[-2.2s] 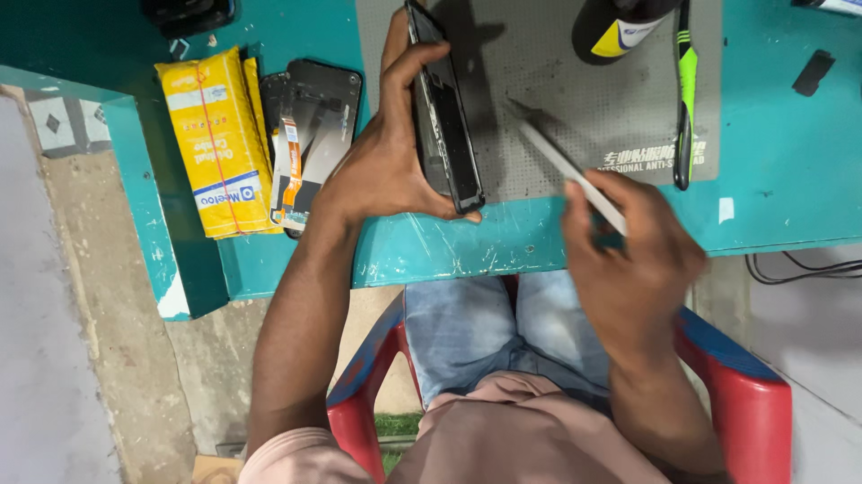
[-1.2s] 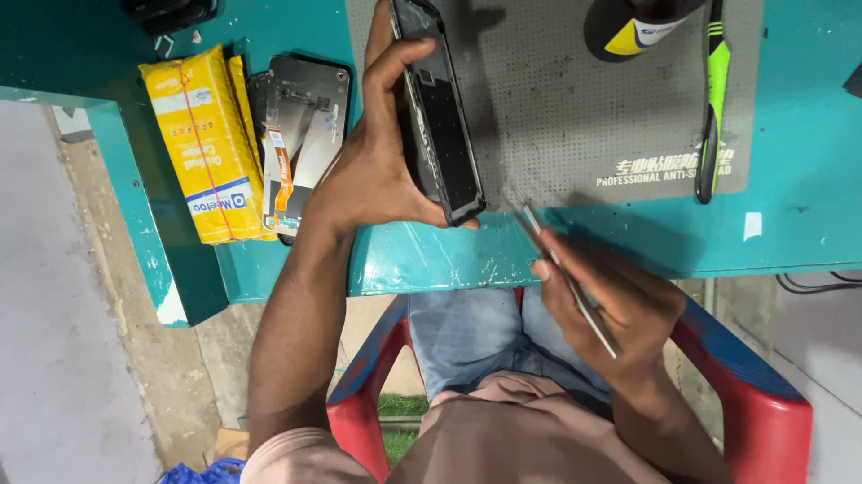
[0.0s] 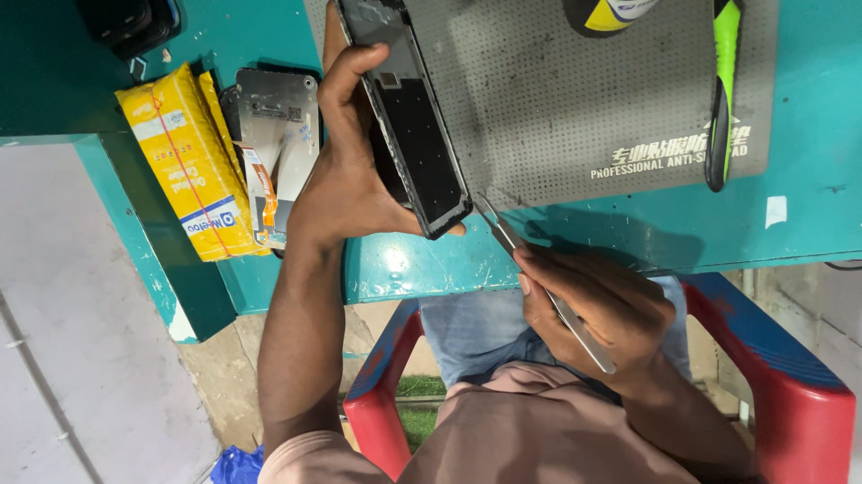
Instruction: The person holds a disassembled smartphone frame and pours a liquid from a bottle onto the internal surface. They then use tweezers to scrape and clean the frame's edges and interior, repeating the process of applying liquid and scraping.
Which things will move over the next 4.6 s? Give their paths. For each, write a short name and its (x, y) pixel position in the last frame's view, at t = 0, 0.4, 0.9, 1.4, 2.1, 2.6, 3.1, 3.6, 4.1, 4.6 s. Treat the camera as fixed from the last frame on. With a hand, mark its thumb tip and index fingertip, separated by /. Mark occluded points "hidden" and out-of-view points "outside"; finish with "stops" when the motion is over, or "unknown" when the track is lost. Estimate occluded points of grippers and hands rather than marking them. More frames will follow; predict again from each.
metal tweezers: (544, 285) (544, 287) (544, 286) (525, 273) (519, 245) (517, 209) (517, 212) (501, 177) (473, 129) (463, 105)
right hand: (527, 273)/(529, 250) (527, 272)/(529, 249) (527, 273)/(525, 246) (504, 255)/(504, 232) (497, 229)/(503, 207) (494, 203)/(500, 166) (492, 205)/(500, 170) (477, 175)/(483, 134) (451, 126)/(446, 79) (428, 104)/(424, 64)

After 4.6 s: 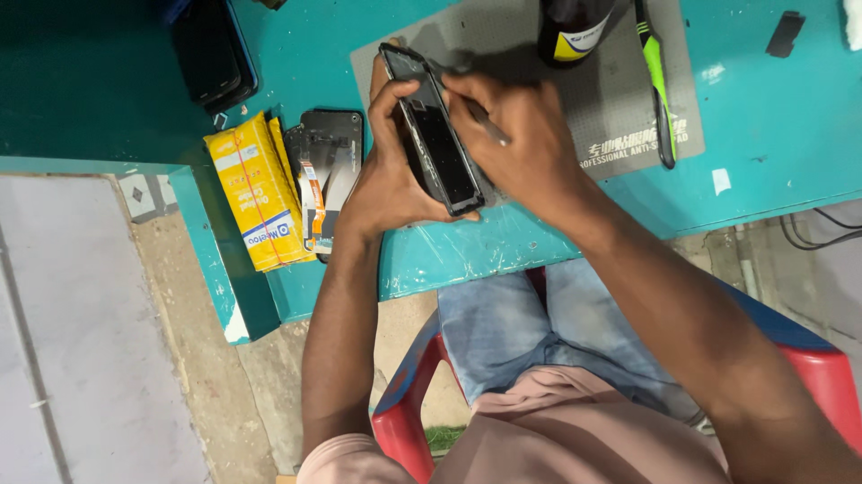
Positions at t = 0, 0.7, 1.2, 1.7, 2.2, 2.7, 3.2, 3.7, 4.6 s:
metal tweezers: (470, 105) (479, 126) (475, 98) (479, 96) (480, 97) (481, 103) (489, 127) (490, 125) (503, 163)
right hand: (448, 105)/(444, 81) (459, 122)/(453, 99) (455, 93)/(447, 73) (461, 91)/(451, 74) (464, 93)/(454, 76) (465, 99)/(454, 84) (465, 112)/(456, 94) (471, 124)/(463, 100) (482, 163)/(478, 138)

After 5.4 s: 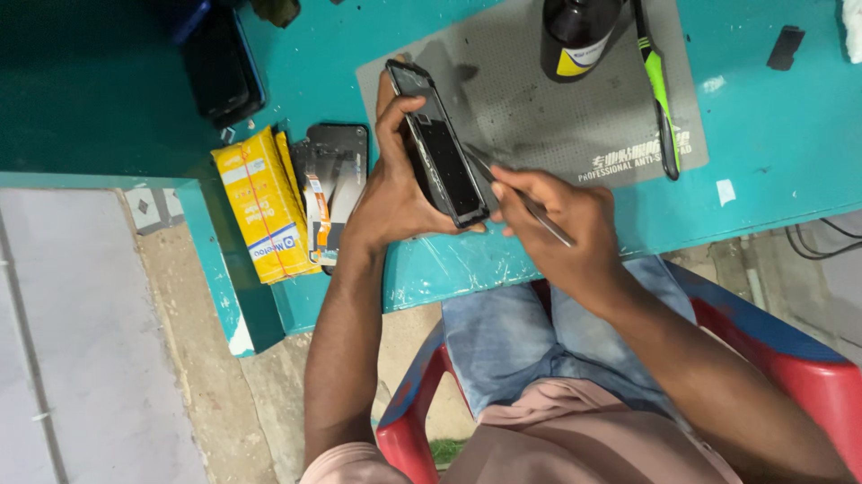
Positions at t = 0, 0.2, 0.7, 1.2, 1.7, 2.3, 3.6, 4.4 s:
metal tweezers: (519, 195) (486, 134) (472, 125) (471, 116) (481, 132) (500, 177) (485, 153) (485, 136)
right hand: (493, 186)/(488, 159) (469, 135)/(464, 110) (460, 129)/(453, 106) (457, 122)/(450, 99) (461, 128)/(452, 106) (480, 171)/(475, 146) (470, 154)/(463, 130) (471, 141)/(463, 116)

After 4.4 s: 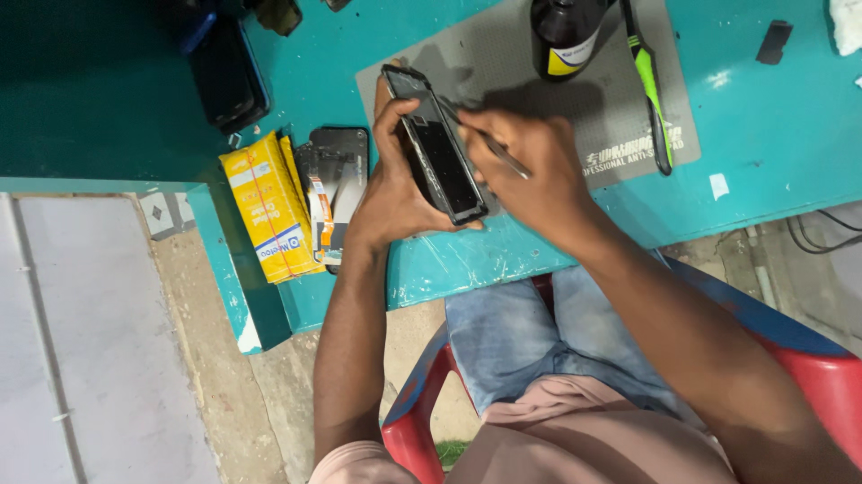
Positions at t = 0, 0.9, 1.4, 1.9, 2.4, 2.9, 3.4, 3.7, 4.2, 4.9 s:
metal tweezers: (483, 138) (473, 116) (468, 122) (476, 129) (477, 139) (471, 133) (551, 224) (548, 224) (552, 229) (551, 246)
right hand: (470, 143)/(462, 119) (452, 108)/(444, 89) (453, 124)/(448, 102) (459, 125)/(452, 104) (459, 140)/(451, 116) (452, 131)/(443, 107) (527, 222)/(519, 202) (527, 224)/(523, 197) (530, 229)/(530, 198) (570, 284)/(551, 252)

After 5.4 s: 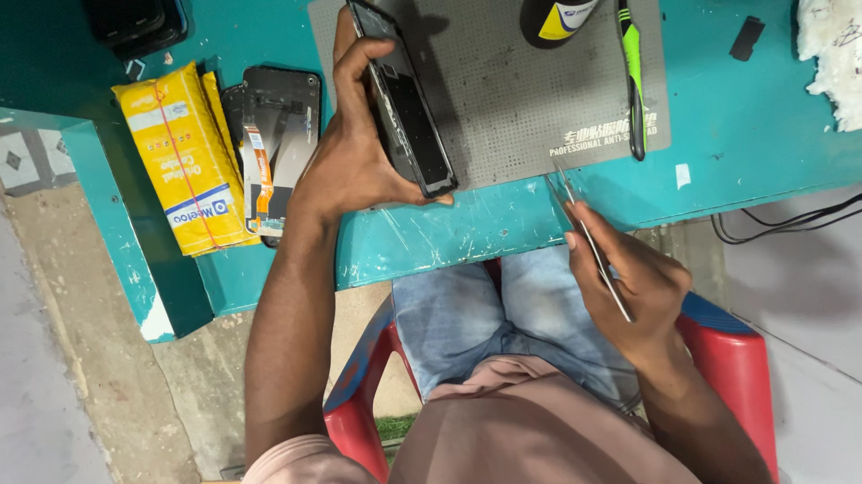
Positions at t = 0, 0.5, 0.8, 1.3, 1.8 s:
metal tweezers: (591, 245) (620, 262) (534, 232) (528, 229) (521, 233)
right hand: (573, 236)/(586, 202) (599, 248)/(622, 213) (512, 220)/(517, 193) (509, 220)/(512, 194) (499, 229)/(505, 198)

